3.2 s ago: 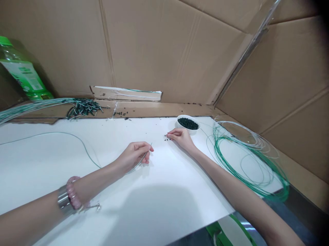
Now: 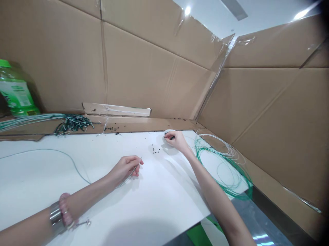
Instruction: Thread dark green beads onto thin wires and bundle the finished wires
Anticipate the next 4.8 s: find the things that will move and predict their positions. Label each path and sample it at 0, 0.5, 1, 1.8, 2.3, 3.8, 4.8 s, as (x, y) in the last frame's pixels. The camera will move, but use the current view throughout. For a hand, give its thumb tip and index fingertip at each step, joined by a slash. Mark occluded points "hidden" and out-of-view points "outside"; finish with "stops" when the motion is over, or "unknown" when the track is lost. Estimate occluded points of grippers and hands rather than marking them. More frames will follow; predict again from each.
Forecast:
right hand: (162, 138)/(163, 136) (157, 147)/(158, 145) stops

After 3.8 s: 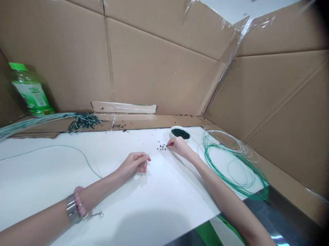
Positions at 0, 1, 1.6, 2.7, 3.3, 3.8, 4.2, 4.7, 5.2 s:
thin green and white wire pair: (84, 155) (84, 155) (84, 156) (84, 155) (83, 158) (86, 160) (86, 160) (88, 160) (105, 206)
left hand: (152, 157)/(150, 162) (151, 157)/(149, 162) (150, 157)/(149, 162) (152, 157)/(150, 162) (151, 153)/(149, 158) (153, 154)/(152, 161) (152, 154)/(152, 160) (150, 153)/(150, 158) (155, 142)/(153, 140)
right hand: (164, 145)/(165, 144) (165, 143)/(165, 142) (165, 144)/(165, 142) (174, 131)/(175, 130) (154, 145)/(154, 146) (149, 149)/(148, 152) (150, 148)/(148, 150) (151, 147)/(150, 151) (137, 166)/(138, 169)

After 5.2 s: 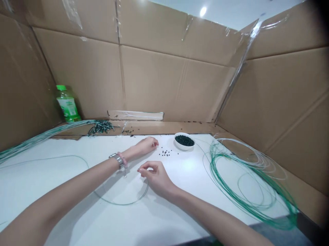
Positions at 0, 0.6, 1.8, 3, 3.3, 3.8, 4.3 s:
thin green and white wire pair: (105, 201) (121, 186) (11, 192) (26, 189) (18, 194) (22, 192) (3, 193)
dark green bead: hidden (159, 140) (72, 119) (81, 126) (80, 120) (77, 125) (60, 114)
left hand: (159, 147)/(158, 145) (162, 140)/(160, 139) (66, 114)/(73, 124) (77, 122)/(81, 131) (73, 117)/(78, 126) (71, 122)/(75, 129) (62, 111)/(62, 115)
right hand: (137, 168)/(138, 172) (146, 153)/(147, 159) (80, 124)/(64, 134) (87, 126)/(72, 134) (87, 122)/(73, 133) (85, 124)/(71, 134) (85, 126)/(61, 130)

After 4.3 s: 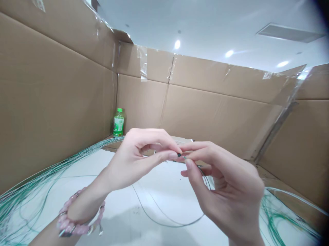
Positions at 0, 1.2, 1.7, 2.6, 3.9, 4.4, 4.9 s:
thin green and white wire pair: (152, 219) (155, 219) (153, 223) (155, 218) (172, 210) (223, 230) (210, 229)
dark green bead: (179, 155) (181, 162) (184, 156) (183, 158) (210, 179) (234, 179) hidden
left hand: (179, 153)/(183, 158) (176, 160)/(180, 166) (181, 157)/(186, 159) (181, 156)/(185, 162) (182, 142)/(182, 145) unknown
right hand: (187, 166)/(183, 170) (189, 165)/(182, 172) (187, 166)/(186, 168) (186, 161)/(184, 168) (193, 150)/(191, 155) (210, 144)/(212, 152) (214, 143)/(216, 150)

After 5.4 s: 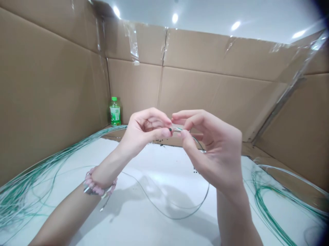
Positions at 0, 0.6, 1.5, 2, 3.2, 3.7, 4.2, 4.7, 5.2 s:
thin green and white wire pair: (159, 211) (150, 208) (153, 203) (152, 203) (175, 199) (235, 202) (191, 211) (160, 233) (161, 227)
dark green bead: hidden hidden hidden hidden (207, 160) (247, 174) hidden hidden hidden
dark green bead: (170, 129) (169, 131) (168, 138) (167, 138) (207, 158) (247, 172) hidden hidden hidden
left hand: (174, 134)/(169, 126) (172, 134)/(166, 125) (171, 145)/(171, 137) (165, 138)/(174, 140) (184, 126)/(178, 126) unknown
right hand: (181, 135)/(184, 138) (172, 140)/(174, 142) (176, 148)/(170, 151) (174, 141)/(167, 144) (195, 126)/(197, 138) unknown

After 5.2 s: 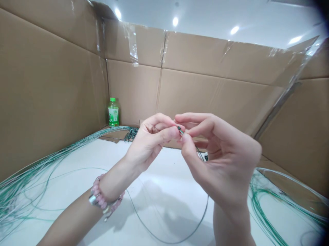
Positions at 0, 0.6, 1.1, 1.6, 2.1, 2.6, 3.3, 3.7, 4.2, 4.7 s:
thin green and white wire pair: (150, 233) (149, 228) (150, 226) (156, 221) (156, 221) (155, 221) (153, 222) (152, 219) (154, 221) (154, 218)
dark green bead: (179, 128) (181, 128) (182, 130) (184, 135) (183, 135) (184, 134) (181, 129) stops
left hand: (184, 127)/(175, 128) (186, 130)/(176, 128) (186, 132)/(178, 130) (188, 144)/(191, 132) (191, 142)/(188, 131) (186, 137)/(184, 129) (188, 131)/(177, 127) (195, 128)/(176, 127) (194, 130)/(177, 127) (188, 131)/(182, 129)
right hand: (182, 139)/(186, 146) (181, 140)/(187, 146) (183, 143)/(184, 145) (189, 146)/(185, 147) (188, 146)/(185, 147) (187, 142)/(186, 147) (182, 137)/(193, 150) (183, 136)/(190, 147) (183, 137)/(189, 149) (186, 132)/(191, 145)

